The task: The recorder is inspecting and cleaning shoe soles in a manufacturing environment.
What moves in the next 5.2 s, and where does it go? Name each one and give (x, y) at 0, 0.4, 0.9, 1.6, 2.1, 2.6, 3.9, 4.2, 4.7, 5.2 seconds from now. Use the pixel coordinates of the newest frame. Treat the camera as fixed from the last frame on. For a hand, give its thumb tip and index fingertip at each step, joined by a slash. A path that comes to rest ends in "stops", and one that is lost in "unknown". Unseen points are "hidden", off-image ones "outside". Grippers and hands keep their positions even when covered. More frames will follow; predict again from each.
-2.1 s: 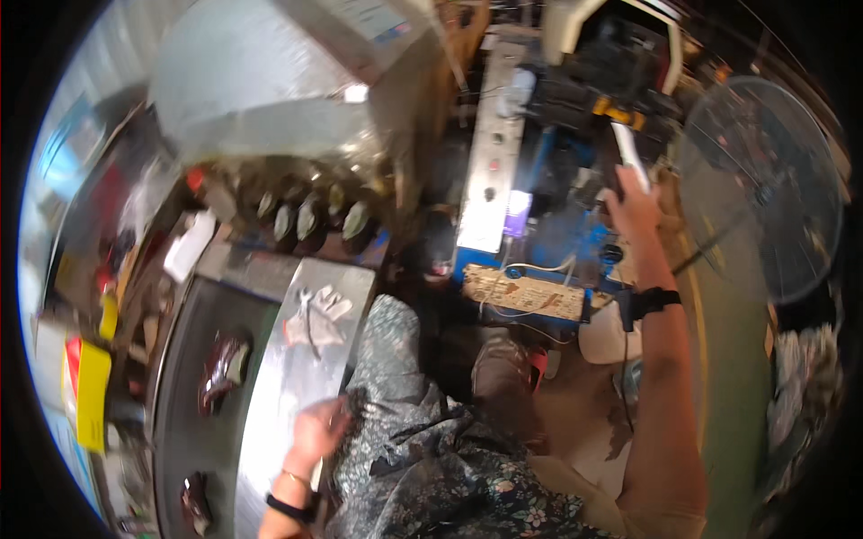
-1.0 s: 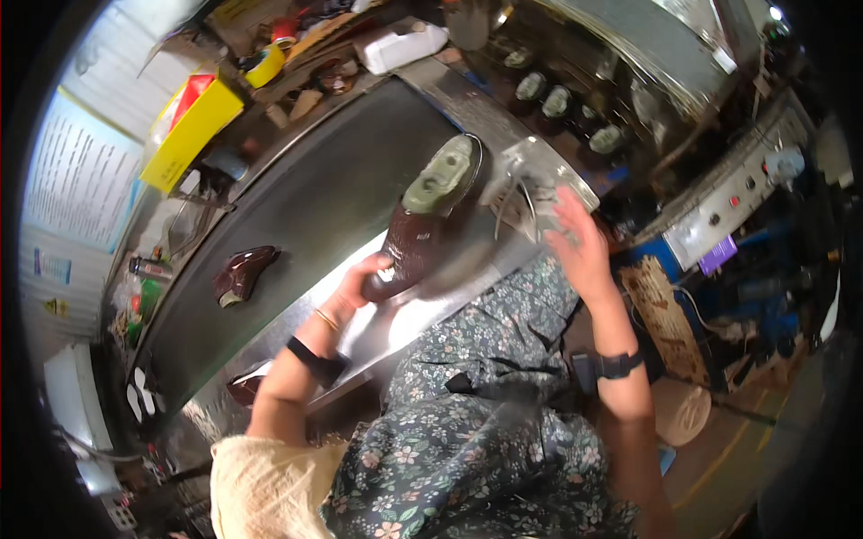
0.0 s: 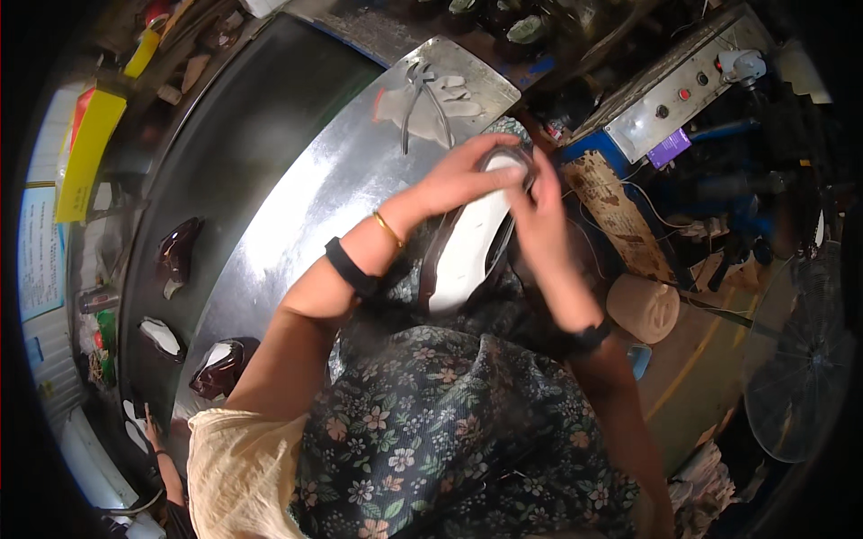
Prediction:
dark brown leather shoe with white sole: (817, 232) (817, 232) (817, 232) (817, 232) (817, 232) (817, 232) (490, 188) (484, 230) (445, 106) outside
dark brown leather shoe with white sole: (469, 240) (480, 255) (475, 249) (451, 228) (460, 234) (449, 229) (348, 189) (348, 189) (344, 168) (345, 175)
left hand: (509, 166)/(512, 143) (498, 185)/(499, 156) (491, 181)/(490, 160) (451, 169)/(436, 171) (458, 113)/(474, 137) (457, 230)/(440, 182) (424, 124)/(491, 117) (468, 151)/(495, 163) (354, 180)/(322, 159) (334, 159)/(370, 150)
right hand: (511, 180)/(518, 157) (521, 204)/(500, 198) (489, 219)/(499, 227) (465, 207)/(496, 187) (524, 148)/(490, 159) (493, 125)/(464, 124) (500, 274)/(545, 220) (573, 281)/(564, 177) (516, 113)/(494, 96) (385, 168)/(389, 119)

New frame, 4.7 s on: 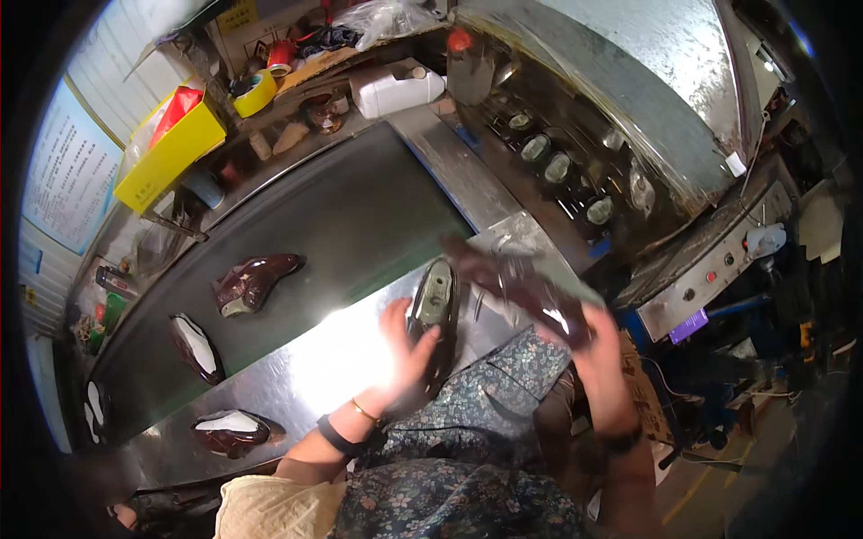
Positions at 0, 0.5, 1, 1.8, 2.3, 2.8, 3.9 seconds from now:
dark brown leather shoe with white sole: (523, 288) (480, 146) stops
dark brown leather shoe with white sole: (431, 321) (444, 339) (780, 412) (791, 420) (797, 367) (770, 413) (770, 413)
dark brown leather shoe with white sole: (254, 282) (254, 282) (254, 282) (254, 282) (254, 282) (268, 267) (538, 488)
left hand: (433, 330)/(410, 302) (430, 315)/(457, 313) (480, 394)/(486, 382) (504, 422)/(508, 412) (410, 341)/(410, 325) (313, 237)/(295, 226) (553, 450)/(561, 417)
right hand: (581, 315)/(565, 293) (474, 340)/(480, 292) (756, 405)/(778, 390) (755, 385)/(778, 372) (777, 356)/(788, 340) (755, 345)/(763, 328) (527, 486)/(552, 454)

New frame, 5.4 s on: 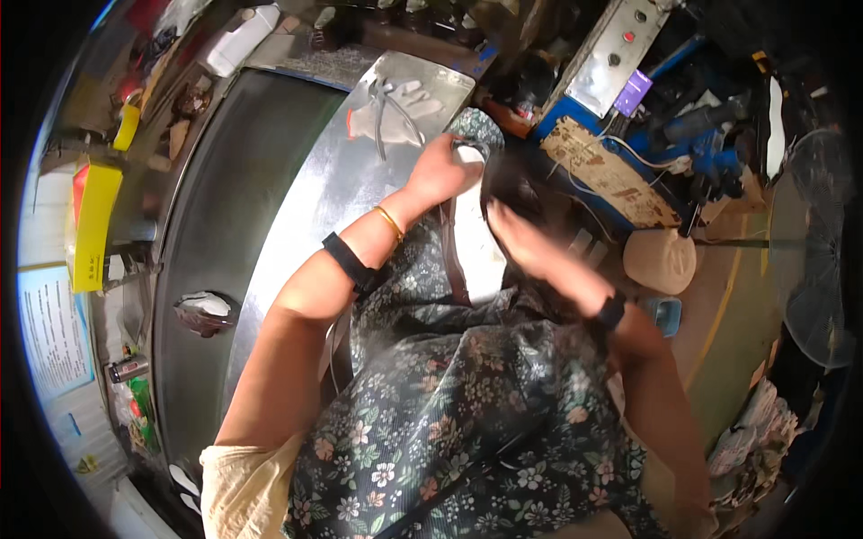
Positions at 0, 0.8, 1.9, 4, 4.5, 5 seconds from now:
dark brown leather shoe with white sole: (475, 226) (446, 212) (495, 275) (522, 272) (511, 266) (349, 184)
metal pliers: (388, 116) (388, 116) (388, 116) (589, 291) (576, 256) (481, 139)
left hand: (477, 162)/(460, 140) (432, 194)/(406, 180) (520, 281)/(523, 253) (556, 265)/(532, 250) (543, 283)/(525, 250) (401, 181)/(361, 142)
right hand: (480, 215)/(485, 199) (446, 209)/(467, 181) (501, 183)/(506, 191) (597, 317)/(603, 310) (567, 281)/(568, 291) (480, 169)/(485, 149)

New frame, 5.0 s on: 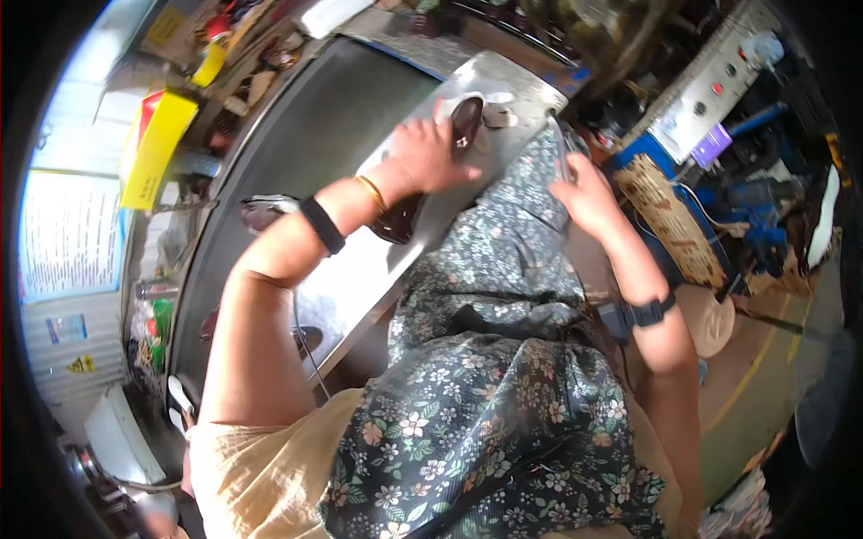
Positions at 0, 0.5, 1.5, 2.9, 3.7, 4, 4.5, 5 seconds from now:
dark brown leather shoe with white sole: (818, 220) (818, 220) (563, 257) (469, 31) stops
dark brown leather shoe with white sole: (426, 171) (420, 175) (420, 175) (782, 190) (838, 208) hidden (835, 169) (818, 198)
dark brown leather shoe with white sole: (270, 212) (270, 212) (270, 212) (270, 212) (270, 212) (270, 212) (301, 174) (335, 128)
metal pliers: (562, 159) (536, 145) (491, 125) stops
left hand: (477, 181)/(445, 133) (473, 261)/(472, 232) (570, 216)/(559, 214) (521, 251)/(533, 237) (501, 261)/(508, 255) (502, 267)/(506, 260) (332, 179)/(310, 193) (371, 155)/(378, 145)
right hand: (555, 188)/(564, 169) (677, 178)/(682, 152) (628, 259)/(610, 221) (747, 249)/(780, 212) (802, 204)/(822, 187) (807, 199)/(826, 182) (824, 171)/(832, 162) (543, 124)/(543, 103)

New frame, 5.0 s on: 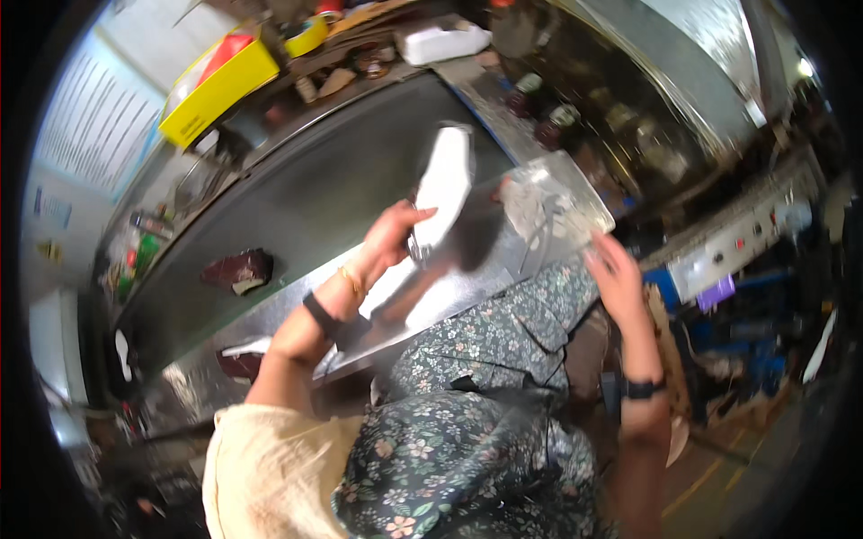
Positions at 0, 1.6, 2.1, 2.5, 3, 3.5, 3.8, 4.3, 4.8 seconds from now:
dark brown leather shoe with white sole: (440, 191) (591, 364) (566, 343) (572, 357) (547, 343) (545, 328) (546, 328) (537, 311) (462, 265)
left hand: (433, 213)/(438, 203) (585, 289)/(587, 260) (557, 301)/(558, 273) (565, 293)/(569, 274) (553, 283)/(535, 277) (554, 230)/(570, 260) (572, 253)/(554, 260) (528, 321)/(492, 258) (455, 331)/(459, 300)
right hand: (597, 250)/(603, 229) (594, 330)/(581, 326) (556, 320)/(561, 321) (567, 340)/(569, 322) (557, 314)/(571, 299) (613, 261)/(585, 270) (588, 250)/(592, 251) (647, 248)/(636, 229) (790, 361)/(809, 359)

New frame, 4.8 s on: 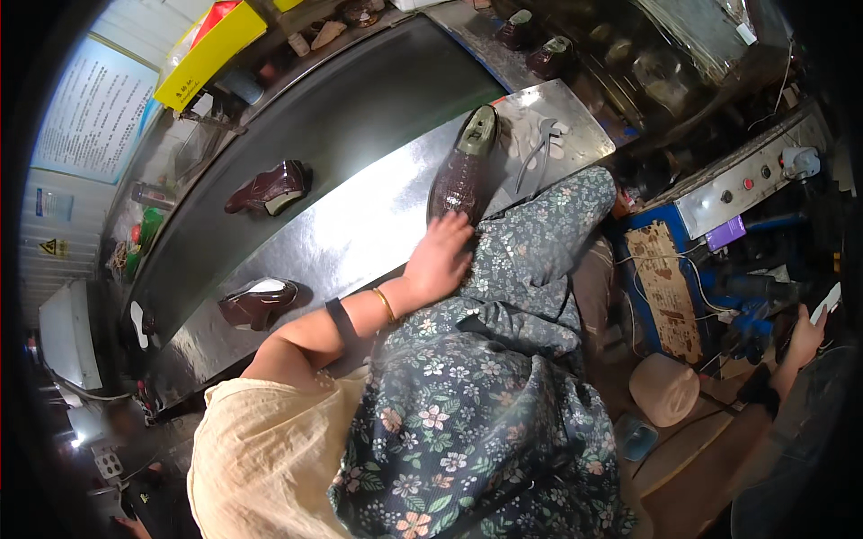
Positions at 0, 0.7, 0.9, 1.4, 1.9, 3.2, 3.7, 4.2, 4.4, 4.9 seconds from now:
dark brown leather shoe with white sole: (821, 306) (541, 322) (562, 310) (633, 110) (598, 86) stops
dark brown leather shoe with white sole: (462, 172) (460, 178) (468, 165) (468, 179) (525, 181) (827, 309) (816, 293) (821, 293) (824, 293) (833, 292)
dark brown leather shoe with white sole: (268, 189) (268, 189) (268, 189) (268, 189) (268, 189) (268, 189) (268, 189) (313, 157) (314, 156) (350, 109)
left hand: (461, 253)/(463, 220) (541, 279)/(532, 223) (481, 224)/(447, 177) (452, 203)/(441, 184) (536, 186)/(515, 166) unknown
right hand: (804, 309)/(822, 311) (625, 324)/(609, 294) (627, 338)/(613, 326) (624, 115)/(639, 116) (547, 220)/(547, 193) (795, 309)/(816, 304) (813, 279)/(824, 275) (754, 287)/(766, 277) (670, 307)/(676, 304) (610, 169)/(614, 144)

